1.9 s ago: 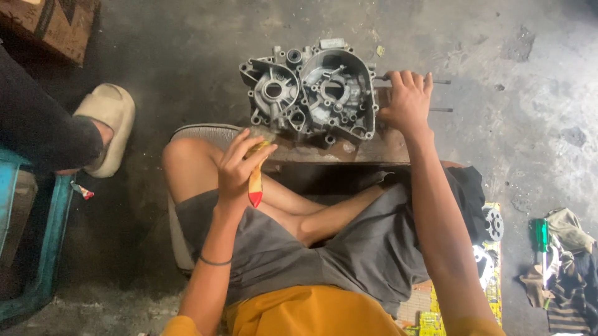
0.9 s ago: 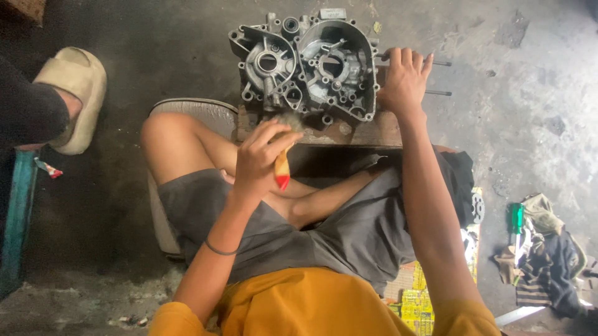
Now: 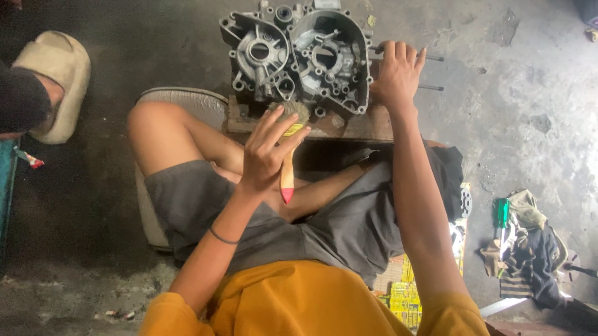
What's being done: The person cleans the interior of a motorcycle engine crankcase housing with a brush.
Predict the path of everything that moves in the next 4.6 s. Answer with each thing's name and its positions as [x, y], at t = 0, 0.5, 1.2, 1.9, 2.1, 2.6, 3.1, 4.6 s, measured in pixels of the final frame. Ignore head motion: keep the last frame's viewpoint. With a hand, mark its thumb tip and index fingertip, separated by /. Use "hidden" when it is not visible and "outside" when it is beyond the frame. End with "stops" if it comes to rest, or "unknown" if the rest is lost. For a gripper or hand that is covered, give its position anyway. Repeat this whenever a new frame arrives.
wooden paintbrush with red-tipped handle: [289, 153] [289, 155] [294, 154] [296, 148] [300, 151] [312, 160] [311, 161] [359, 145]
left hand: [295, 135]/[307, 129] [287, 136]/[306, 129] [289, 133]/[309, 125] [299, 130]/[307, 114] [301, 131]/[309, 118] [317, 140]/[328, 135] [318, 137]/[330, 136] [337, 129]/[335, 127]
right hand: [375, 72]/[382, 53] [374, 72]/[382, 52] [369, 71]/[382, 52] [373, 75]/[381, 52] [371, 73]/[379, 52] [367, 69]/[379, 51] [370, 71]/[378, 51] [357, 146]/[356, 139]

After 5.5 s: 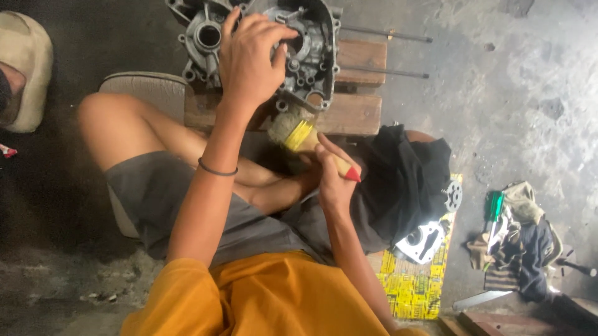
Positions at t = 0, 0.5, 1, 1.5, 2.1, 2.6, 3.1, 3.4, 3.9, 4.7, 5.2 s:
wooden paintbrush with red-tipped handle: [316, 147] [297, 154] [284, 156] [300, 142] [316, 149] [317, 70] [318, 46] [305, 37] [281, 10] [287, 18] outside
left hand: [285, 45]/[295, 36] [263, 39]/[291, 30] [256, 26]/[284, 28] [229, 26]/[247, 1] [226, 31]/[248, 18] [220, 33]/[236, 11] [219, 35]/[234, 11] [218, 38]/[231, 14] [220, 38]/[234, 13] [221, 36]/[237, 6] [228, 39]/outside
right hand: [321, 150]/[319, 136] [298, 155]/[301, 142] [286, 174]/[262, 157] [302, 175]/[276, 151] [311, 133]/[297, 123] [299, 80]/[295, 66] [291, 68]/[290, 52] [283, 60]/[283, 42] [269, 22]/[278, 26] [279, 43]/[263, 25] outside

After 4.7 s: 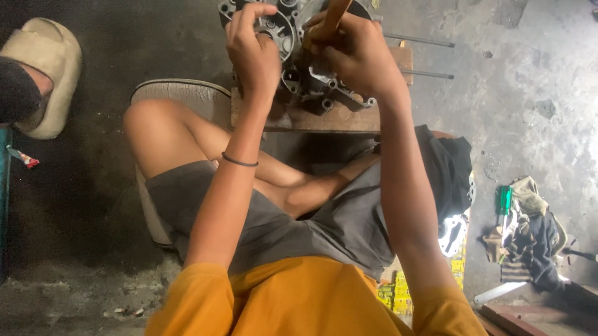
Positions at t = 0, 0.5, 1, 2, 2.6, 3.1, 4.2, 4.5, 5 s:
wooden paintbrush with red-tipped handle: [329, 22] outside outside outside outside outside outside outside [402, 13]
right hand: [320, 46]/[307, 29] [312, 5]/outside outside outside outside outside [368, 2]/outside [367, 27]/[378, 19] [375, 36]/[373, 26]

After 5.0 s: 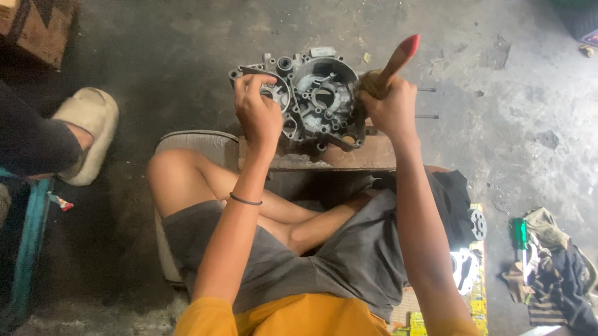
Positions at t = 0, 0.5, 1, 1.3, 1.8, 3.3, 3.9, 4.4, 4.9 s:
wooden paintbrush with red-tipped handle: [385, 73] [391, 85] [394, 110] [402, 105] [400, 138] [361, 128] [334, 110] [316, 101] [306, 87]
right hand: [364, 92]/[362, 84] [362, 102]/[367, 97] [364, 120]/[365, 111] [367, 112]/[371, 100] [362, 136]/[367, 127] [332, 144]/[333, 136] [312, 133]/[315, 125] [298, 120]/[307, 121] [289, 103]/[299, 102]

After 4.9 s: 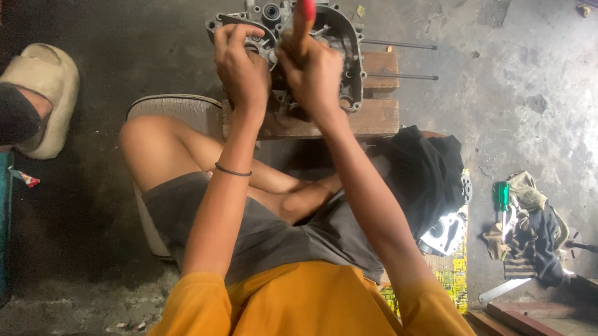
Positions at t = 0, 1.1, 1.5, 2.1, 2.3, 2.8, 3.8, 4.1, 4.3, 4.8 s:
wooden paintbrush with red-tipped handle: [298, 33] [476, 61] [412, 67] [423, 75] [436, 72] [447, 83] [397, 86] [447, 81] [437, 48] [447, 40]
left hand: [241, 59]/[259, 36] [236, 59]/[259, 38] [242, 59]/[253, 27] [237, 61]/[252, 30] [237, 59]/[252, 30] [231, 59]/[251, 33] [232, 64]/[253, 38] [233, 62]/[254, 38] [241, 57]/[258, 26] [255, 45]/[259, 33]
right hand: [278, 53]/[290, 52] [421, 64]/[426, 49] [380, 76]/[388, 58] [394, 78]/[403, 60] [403, 75]/[413, 60] [419, 76]/[428, 64] [377, 79]/[386, 61] [424, 75]/[433, 54] [401, 45]/[412, 26] [423, 50]/[424, 32]

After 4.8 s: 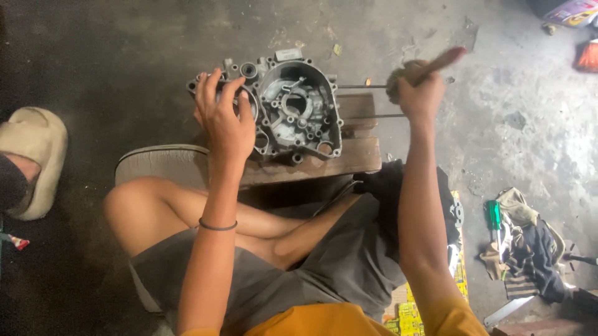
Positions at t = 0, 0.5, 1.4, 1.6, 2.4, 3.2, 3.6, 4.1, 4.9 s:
wooden paintbrush with red-tipped handle: [422, 72] [388, 78] [377, 68] [377, 69] [363, 60] [390, 82] [402, 85] [419, 94] [391, 100]
right hand: [401, 82]/[400, 65] [366, 87]/[366, 69] [354, 90]/[358, 70] [356, 92]/[358, 71] [341, 76]/[347, 67] [374, 92]/[372, 73] [389, 92]/[389, 74] [404, 96]/[400, 79] [365, 107]/[358, 89]

